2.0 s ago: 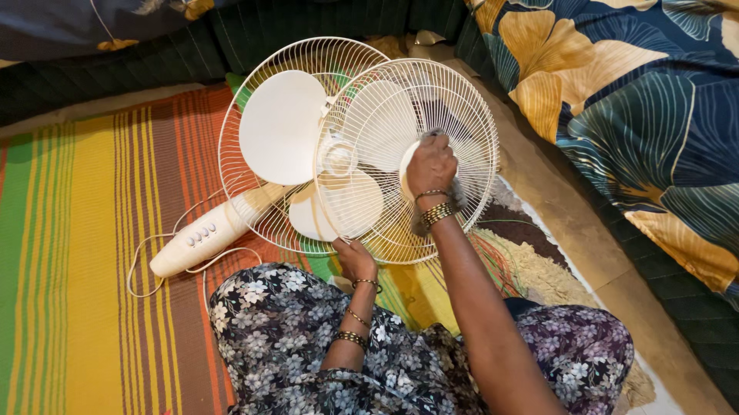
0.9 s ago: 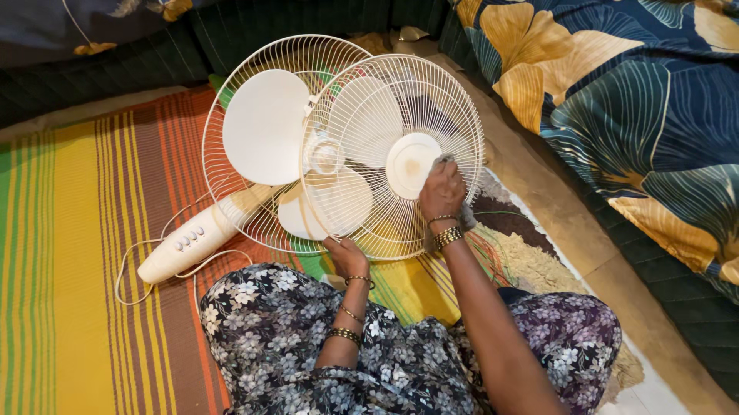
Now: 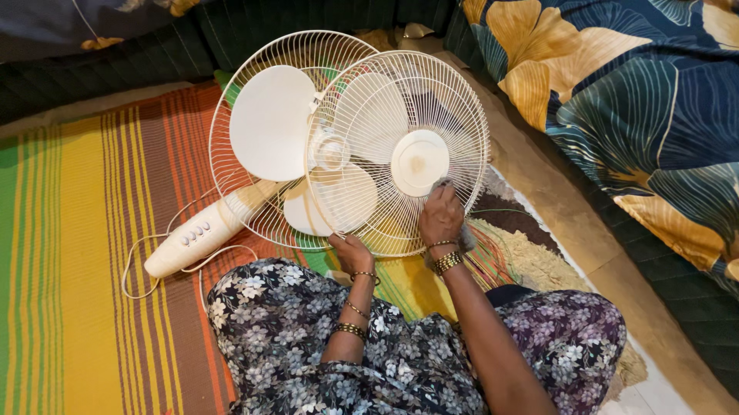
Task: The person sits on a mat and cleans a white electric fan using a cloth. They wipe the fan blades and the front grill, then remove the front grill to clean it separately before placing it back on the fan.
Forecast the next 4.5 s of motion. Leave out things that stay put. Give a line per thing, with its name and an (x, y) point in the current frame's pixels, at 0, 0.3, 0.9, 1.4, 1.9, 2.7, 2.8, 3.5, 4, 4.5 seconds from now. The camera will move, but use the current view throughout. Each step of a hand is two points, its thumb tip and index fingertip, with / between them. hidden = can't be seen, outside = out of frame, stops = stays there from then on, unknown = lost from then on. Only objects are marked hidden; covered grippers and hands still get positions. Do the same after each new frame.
grey cleaning cloth: (450, 205) (448, 211) (430, 217) (409, 217) (399, 198) (411, 172) (413, 171) (432, 154) (443, 157) (451, 171)
right hand: (435, 204)/(439, 196) (432, 206)/(435, 201) (421, 213)/(422, 210) (404, 212)/(407, 210) (389, 199)/(390, 182) (390, 160)/(393, 157) (392, 158)/(394, 155) (414, 133)/(414, 135) (439, 133)/(440, 129) (453, 159)/(453, 145)

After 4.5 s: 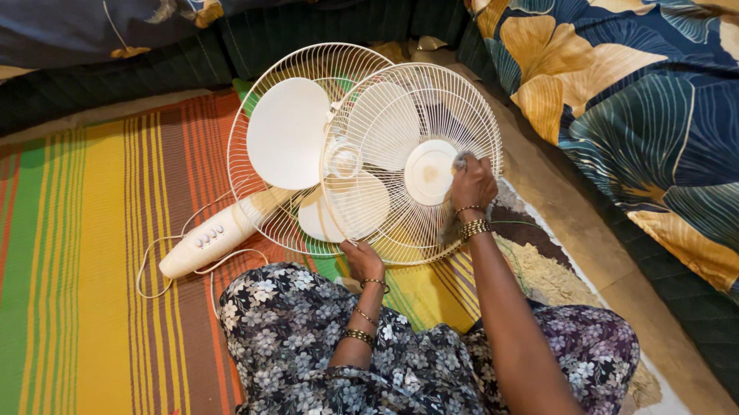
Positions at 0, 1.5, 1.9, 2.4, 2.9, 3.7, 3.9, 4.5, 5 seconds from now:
grey cleaning cloth: (465, 181) (449, 231) (446, 240) (440, 250) (430, 253) (420, 258) (435, 241) (429, 245) (430, 267)
right hand: (467, 169)/(468, 155) (445, 220)/(452, 206) (441, 239)/(445, 224) (435, 253)/(440, 239) (423, 262)/(430, 245) (419, 261)/(419, 248) (428, 236)/(432, 219) (421, 238)/(423, 228) (411, 265)/(415, 251)

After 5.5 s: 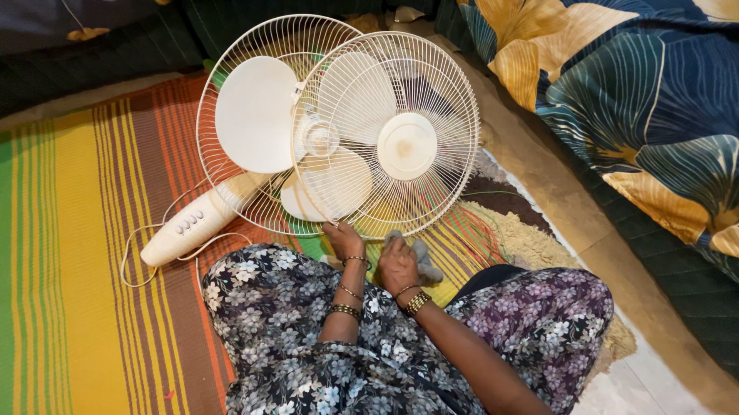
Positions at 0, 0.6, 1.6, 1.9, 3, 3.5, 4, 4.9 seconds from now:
grey cleaning cloth: (413, 257) (412, 262) (430, 206) (429, 213) (430, 230) (430, 237) (432, 240) (434, 246)
right hand: (391, 255)/(395, 244) (382, 266)/(387, 261) (422, 211)/(422, 191) (423, 221)/(423, 204) (421, 225)/(423, 223) (421, 223)/(421, 230) (421, 227)/(421, 231) (416, 242)/(422, 238)

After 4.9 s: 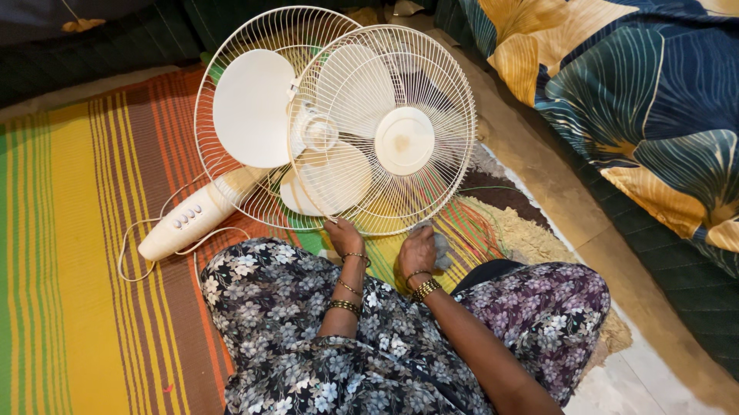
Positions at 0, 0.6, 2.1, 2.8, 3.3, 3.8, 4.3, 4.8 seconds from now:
grey cleaning cloth: (432, 243) (430, 245) (389, 255) (394, 245) (432, 180) (438, 215) (439, 222) (434, 231)
right hand: (414, 239)/(420, 235) (411, 237)/(420, 230) (398, 240)/(393, 237) (401, 229)/(397, 223) (416, 175)/(420, 159) (428, 201)/(432, 204) (431, 206)/(434, 210) (423, 224)/(429, 224)

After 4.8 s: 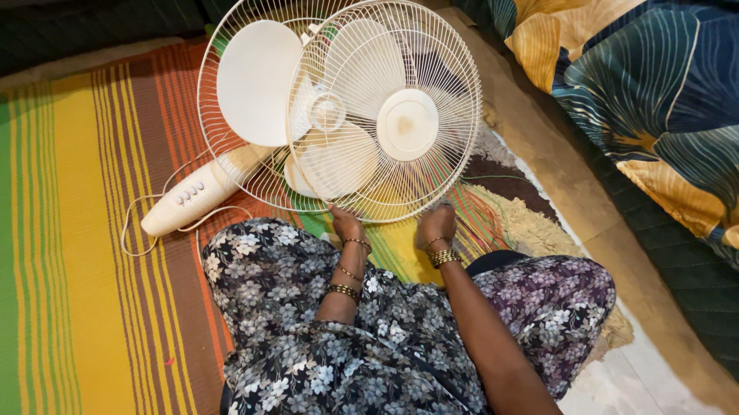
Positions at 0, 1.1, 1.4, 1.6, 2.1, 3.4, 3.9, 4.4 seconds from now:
white wire front fan grill: (383, 112) (381, 108) (387, 111) (387, 107) (394, 99) (397, 111) (437, 114) (477, 139)
grey cleaning cloth: (440, 218) (398, 245) (429, 209) (427, 211) (435, 224) (425, 184) (445, 201) (597, 84)
left hand: (328, 205)/(351, 212) (325, 207)/(337, 211) (331, 207)/(346, 220) (331, 196)/(304, 195) (364, 124)/(348, 89) (308, 87)/(308, 103) (336, 95)/(337, 114) (381, 124)/(375, 143)
right hand: (429, 210)/(435, 210) (406, 227)/(409, 227) (423, 214)/(431, 198) (417, 216)/(425, 204) (420, 230)/(429, 215) (417, 196)/(424, 182) (440, 212)/(448, 194) (578, 106)/(593, 76)

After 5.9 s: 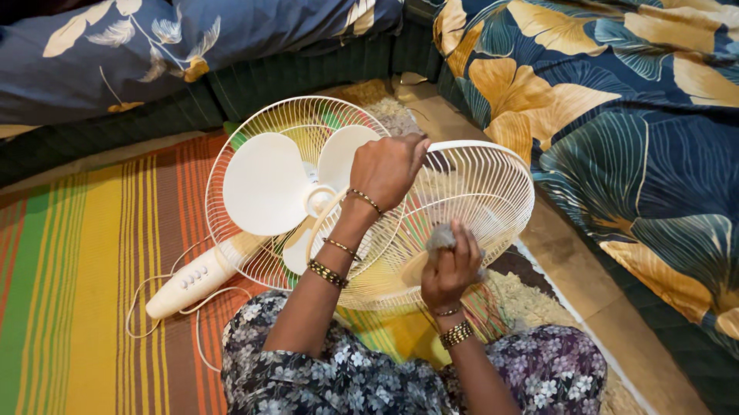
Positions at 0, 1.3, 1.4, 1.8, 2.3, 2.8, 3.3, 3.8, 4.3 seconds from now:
white wire front fan grill: (423, 224) (413, 214) (414, 218) (418, 219) (433, 229) (433, 232) (432, 228) (436, 232) (437, 234)
grey cleaning cloth: (446, 242) (475, 195) (466, 213) (440, 274) (520, 208) (489, 250) (452, 274) (531, 220) (495, 259)
left hand: (428, 143)/(416, 149) (422, 161)/(404, 168) (421, 158)/(405, 165) (424, 148)/(405, 158) (456, 161)/(440, 164) (461, 161)/(442, 167) (459, 159)/(441, 162) (470, 178)/(451, 180) (470, 174)/(448, 178)
right hand: (439, 246)/(443, 231) (462, 205)/(473, 191) (455, 223)/(465, 207) (441, 291)/(447, 274) (509, 206)/(525, 190) (486, 241)/(499, 228) (444, 279)/(452, 267) (520, 221)/(532, 203) (484, 261)/(494, 248)

